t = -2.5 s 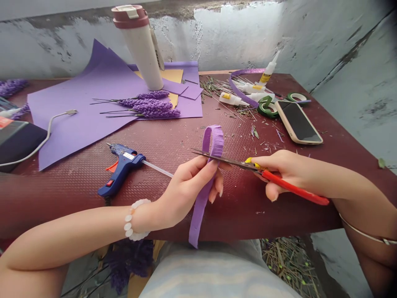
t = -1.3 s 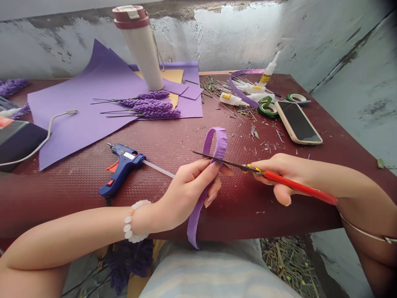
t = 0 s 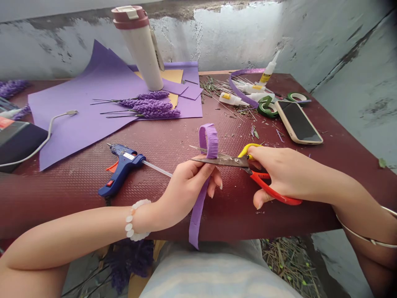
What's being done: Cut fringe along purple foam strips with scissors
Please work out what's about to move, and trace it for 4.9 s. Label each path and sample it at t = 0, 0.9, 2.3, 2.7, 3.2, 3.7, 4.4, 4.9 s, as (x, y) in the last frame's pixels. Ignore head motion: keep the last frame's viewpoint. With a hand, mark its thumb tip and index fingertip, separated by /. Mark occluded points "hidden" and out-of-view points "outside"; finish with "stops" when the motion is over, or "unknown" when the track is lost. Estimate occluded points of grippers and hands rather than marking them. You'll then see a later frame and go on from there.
red and yellow handled scissors: (247, 166) (254, 170) (260, 171) (257, 169) (250, 164) (249, 166) (254, 170) (260, 173)
left hand: (234, 154)/(218, 184) (237, 156)/(218, 184) (238, 156)/(225, 178) (235, 160)/(226, 177) (224, 155)/(213, 178) (235, 155)/(216, 186) (234, 158)/(217, 183) (242, 158)/(228, 184)
right hand: (239, 204)/(251, 171) (246, 191)/(260, 182) (264, 203)/(274, 186) (255, 209)/(261, 181) (243, 202)/(247, 168) (239, 200)/(253, 168) (245, 191)/(263, 179) (260, 215)/(269, 185)

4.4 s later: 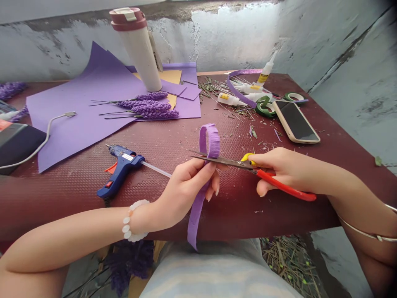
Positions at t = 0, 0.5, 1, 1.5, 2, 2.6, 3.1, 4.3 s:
red and yellow handled scissors: (252, 169) (258, 172) (258, 171) (257, 170) (251, 165) (254, 169) (262, 173) (260, 174)
purple foam strip: (207, 179) (211, 178) (210, 178) (210, 177) (205, 179) (204, 179) (214, 174) (213, 173)
left hand: (232, 158)/(215, 183) (239, 157)/(227, 183) (238, 155)/(223, 179) (234, 156)/(222, 178) (228, 154)/(220, 172) (228, 157)/(218, 174) (235, 168)/(232, 192) (238, 167)/(235, 185)
right hand: (243, 190)/(262, 178) (259, 214)/(267, 184) (254, 204)/(268, 185) (250, 200)/(266, 187) (247, 204)/(252, 172) (250, 207)/(247, 173) (255, 195)/(261, 183) (277, 216)/(268, 187)

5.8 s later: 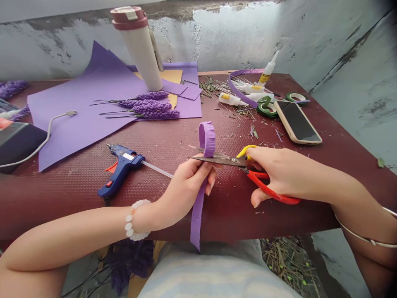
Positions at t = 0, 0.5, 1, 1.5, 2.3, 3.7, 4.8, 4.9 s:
red and yellow handled scissors: (246, 166) (248, 168) (251, 169) (262, 172) (259, 173) (250, 168) stops
purple foam strip: (204, 178) (205, 179) (207, 179) (211, 178) (213, 177) (208, 178) stops
left hand: (224, 156)/(212, 177) (226, 156)/(213, 181) (227, 161)/(215, 182) (231, 159)/(227, 179) (241, 161)/(228, 184) (232, 158)/(216, 186) (229, 163)/(214, 186) (229, 163)/(212, 185)
right hand: (237, 205)/(245, 172) (236, 199)/(253, 171) (238, 179)/(259, 175) (245, 195)/(269, 183) (252, 206)/(269, 184) (247, 213)/(246, 172) (243, 209)/(263, 171) (244, 207)/(261, 172)

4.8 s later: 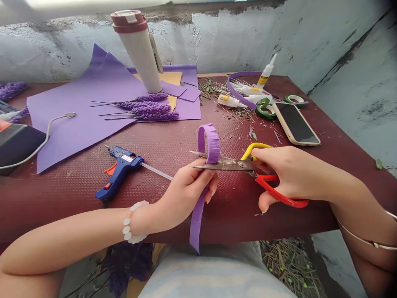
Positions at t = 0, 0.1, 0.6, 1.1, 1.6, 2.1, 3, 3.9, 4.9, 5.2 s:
red and yellow handled scissors: (251, 169) (251, 169) (250, 170) (249, 170) (250, 173) (252, 174) (259, 176) (260, 177) (255, 171) (251, 170)
left hand: (227, 165)/(212, 188) (227, 165)/(211, 187) (230, 163)/(211, 189) (226, 166)/(210, 189) (227, 167)/(212, 188) (238, 163)/(217, 187) (242, 166)/(221, 189) (240, 160)/(213, 199) (232, 157)/(218, 177) (230, 157)/(211, 183)
right hand: (242, 211)/(262, 173) (243, 209)/(260, 174) (242, 212)/(253, 176) (240, 213)/(249, 174) (241, 217)/(254, 177) (239, 201)/(254, 182) (252, 218)/(263, 189) (261, 218)/(273, 187) (254, 213)/(257, 182) (248, 214)/(252, 178)

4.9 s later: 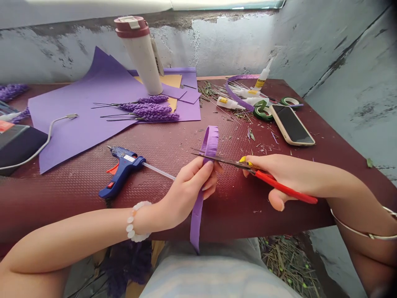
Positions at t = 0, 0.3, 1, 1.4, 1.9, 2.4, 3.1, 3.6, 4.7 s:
left hand: (232, 155)/(218, 174) (229, 156)/(212, 180) (238, 157)/(215, 190) (233, 160)/(223, 180) (239, 160)/(225, 184) (236, 163)/(226, 182) (223, 154)/(211, 176) (231, 151)/(214, 177) (236, 159)/(221, 177)
right hand: (253, 209)/(255, 180) (246, 210)/(250, 177) (234, 193)/(256, 175) (248, 196)/(266, 184) (256, 209)/(264, 183) (253, 201)/(269, 185) (245, 204)/(246, 174) (239, 204)/(250, 173) (236, 198)/(260, 172)

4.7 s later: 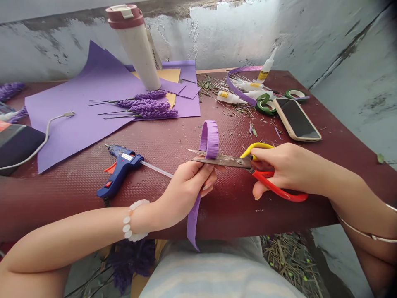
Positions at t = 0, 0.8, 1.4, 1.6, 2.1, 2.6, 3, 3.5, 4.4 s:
red and yellow handled scissors: (251, 166) (258, 170) (256, 169) (257, 169) (256, 169) (258, 172) (260, 172) stops
left hand: (237, 157)/(221, 176) (236, 157)/(225, 177) (229, 158)/(224, 176) (229, 159)/(224, 177) (231, 159)/(225, 178) (241, 159)/(227, 181) (225, 152)/(231, 180) (231, 150)/(225, 174) (232, 149)/(225, 179)
right hand: (237, 198)/(263, 169) (251, 209)/(272, 178) (249, 204)/(270, 177) (249, 204)/(269, 177) (248, 203)/(268, 182) (259, 207)/(261, 187) (286, 216)/(269, 181) (326, 205)/(274, 183) (257, 203)/(276, 182)

